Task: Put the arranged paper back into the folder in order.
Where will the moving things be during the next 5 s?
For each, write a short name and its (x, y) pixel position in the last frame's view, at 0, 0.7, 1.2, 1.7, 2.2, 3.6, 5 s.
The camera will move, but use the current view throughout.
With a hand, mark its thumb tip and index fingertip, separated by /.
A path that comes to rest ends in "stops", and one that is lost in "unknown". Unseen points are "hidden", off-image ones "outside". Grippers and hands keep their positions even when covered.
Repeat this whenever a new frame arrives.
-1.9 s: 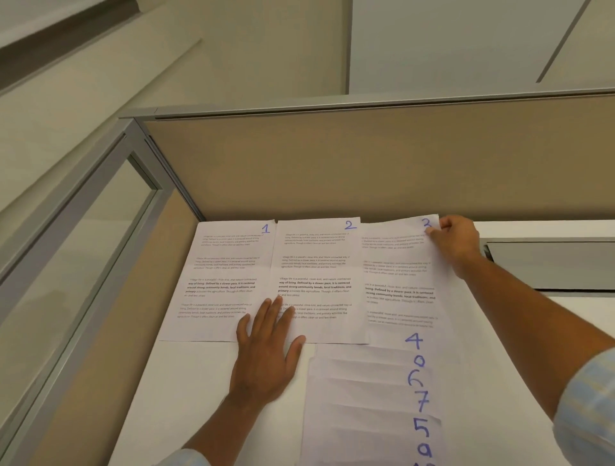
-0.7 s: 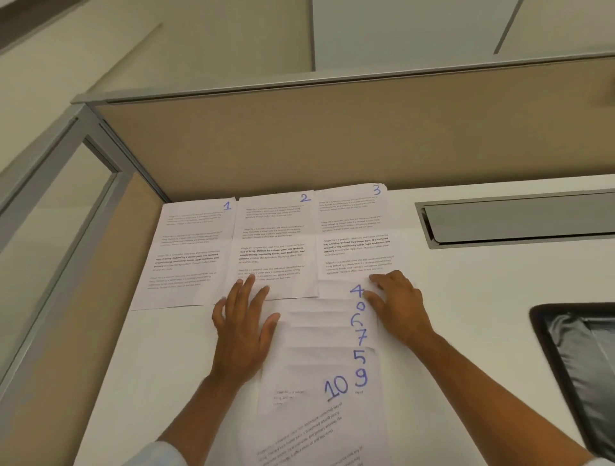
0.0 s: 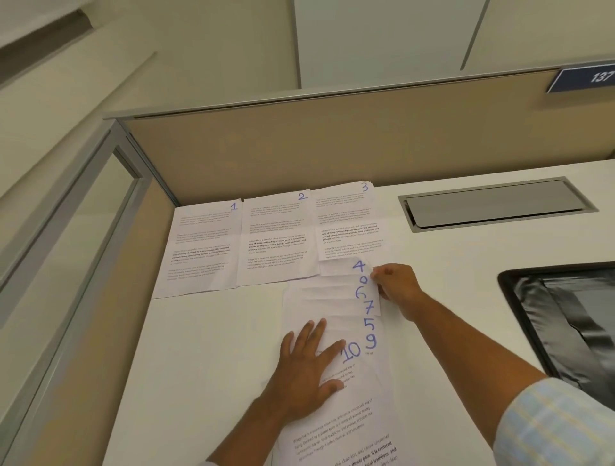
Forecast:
printed sheet numbered 4: (336, 272) (359, 273) (370, 284) (418, 273) (461, 236) (430, 219) (430, 210)
printed sheet numbered 5: (344, 325) (344, 325) (344, 325) (344, 325) hidden hidden (332, 332)
printed sheet numbered 8: (333, 282) (375, 302) (376, 316) (327, 291) stops
left hand: (341, 378)/(340, 338) (337, 381)/(337, 336) (375, 318)/(359, 283) (380, 296)/(357, 273) (420, 226)/(414, 217) (400, 246)/(383, 229) (358, 425)/(330, 364)
right hand: (374, 276)/(372, 278) (406, 248)/(402, 254) (392, 256)/(401, 269) (456, 210)/(452, 220) (528, 162)/(520, 161) (479, 231)/(486, 228) (376, 328)/(374, 332)

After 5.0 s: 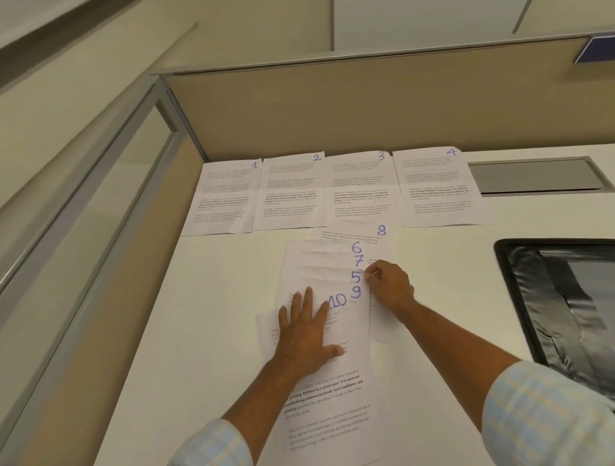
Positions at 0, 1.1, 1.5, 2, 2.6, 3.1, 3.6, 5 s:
printed sheet numbered 5: (332, 278) (358, 290) (397, 248) (461, 244) (509, 192) (533, 187) (524, 188) (530, 179)
left hand: (342, 346)/(325, 298) (330, 348)/(321, 293) (357, 276)/(330, 244) (416, 238)/(418, 233) (482, 189)/(481, 181) (494, 221)/(475, 203) (491, 224)/(475, 206) (367, 278)/(349, 255)
right hand: (369, 273)/(367, 276) (399, 218)/(396, 224) (451, 179)/(447, 189) (557, 199)/(550, 201) (583, 215)/(578, 217) (588, 200)/(586, 201) (581, 203)/(580, 206) (402, 262)/(408, 246)

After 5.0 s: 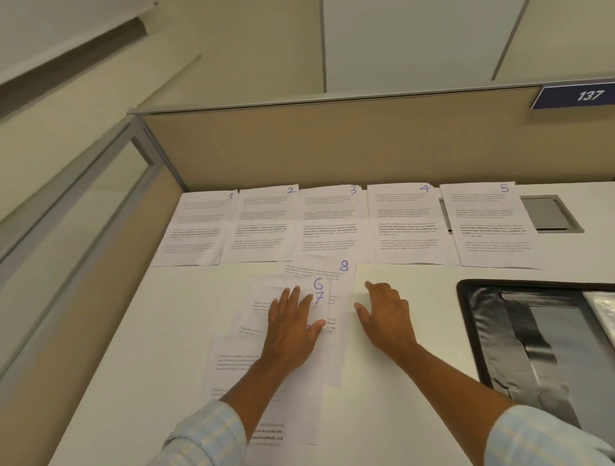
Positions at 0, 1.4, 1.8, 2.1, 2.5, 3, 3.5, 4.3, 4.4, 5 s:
printed sheet numbered 6: (290, 284) (328, 296) (355, 273) (406, 274) (451, 254) (511, 232) (576, 228) (575, 233) (576, 233) (574, 224)
left hand: (319, 320)/(306, 294) (272, 331)/(273, 309) (308, 276)/(301, 259) (349, 263)/(357, 266) (409, 244)/(418, 244) (490, 219)/(496, 216) (567, 230)/(552, 208) (576, 260)/(560, 234) (577, 261)/(561, 235) (564, 267)/(543, 238)
right hand: (356, 303)/(366, 286) (343, 233)/(343, 245) (401, 224)/(393, 234) (485, 220)/(478, 227) (528, 280)/(526, 278) (607, 265)/(600, 265) outside outside outside (582, 278)/(610, 256)

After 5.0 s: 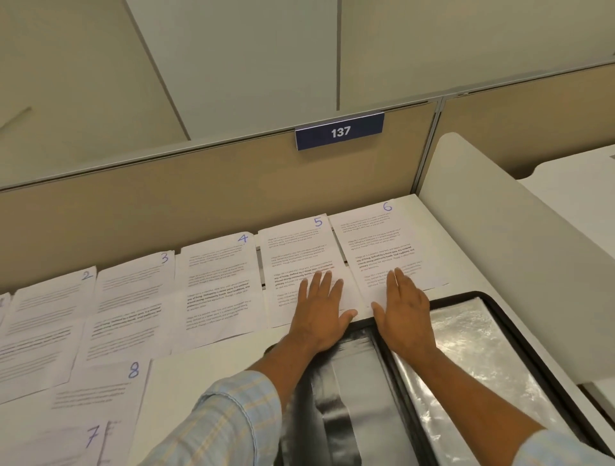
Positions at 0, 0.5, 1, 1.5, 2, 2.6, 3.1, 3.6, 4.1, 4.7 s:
printed sheet numbered 7: (53, 449) (53, 449) (53, 449) outside (58, 465) outside outside outside outside outside
left hand: (352, 309)/(337, 278) (251, 401)/(243, 352) outside/(87, 443) outside outside outside outside outside outside outside
right hand: (375, 312)/(394, 282) (275, 379)/(295, 336) outside/(154, 421) outside/(98, 459) (65, 457)/outside outside outside outside outside outside

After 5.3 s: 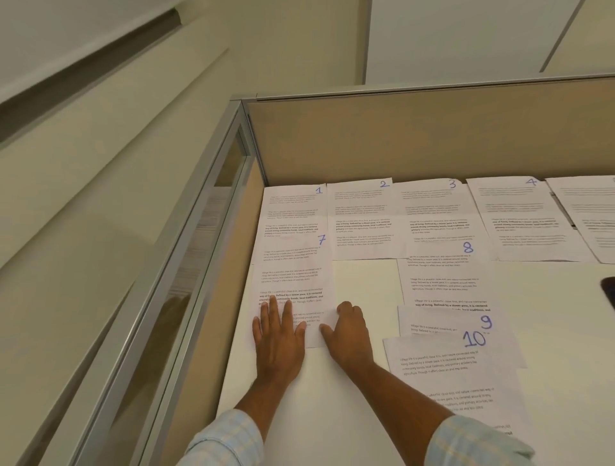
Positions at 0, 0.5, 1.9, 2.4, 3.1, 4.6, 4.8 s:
printed sheet numbered 8: (449, 291) (449, 291) (452, 294) (455, 292) (508, 236) (379, 279) (376, 282)
left hand: (301, 323)/(286, 308) (336, 323)/(318, 308) (427, 331)/(416, 299) (427, 331)/(414, 298) (428, 326)/(413, 298) (338, 283)/(338, 293) (335, 286)/(336, 295)
right hand: (324, 322)/(339, 308) (362, 322)/(374, 302) (484, 280)/(491, 285) (498, 285)/(506, 274) (586, 223)/(574, 223) (424, 277)/(422, 283) (421, 274)/(423, 275)

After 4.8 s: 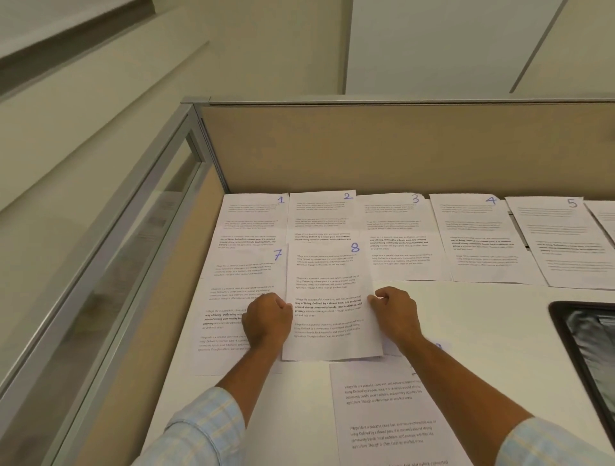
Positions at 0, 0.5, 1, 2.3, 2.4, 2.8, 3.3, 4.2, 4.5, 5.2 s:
printed sheet numbered 9: (435, 348) (435, 348) (416, 351) (516, 416) (543, 401) outside (501, 303) (428, 289) (423, 291) (423, 291)
printed sheet numbered 10: (394, 428) (394, 428) (394, 428) (394, 428) (394, 428) (394, 428) (394, 428) (394, 428) (394, 428) (397, 455)
left hand: (285, 305)/(284, 316) (305, 312)/(302, 312) (367, 367)/(358, 338) (364, 379)/(359, 348) (365, 379)/(360, 349) (453, 350)/(439, 315) (432, 297)/(426, 291) (395, 314)/(380, 293) (396, 322)/(381, 298) (397, 323)/(379, 299)
right hand: (373, 295)/(376, 295) (414, 309)/(419, 302) (439, 351)/(444, 342) (528, 323)/(529, 333) (552, 314)/(551, 324) outside (552, 239)/(554, 248) (472, 299)/(472, 299) (468, 311)/(480, 292) (418, 399)/(430, 387)

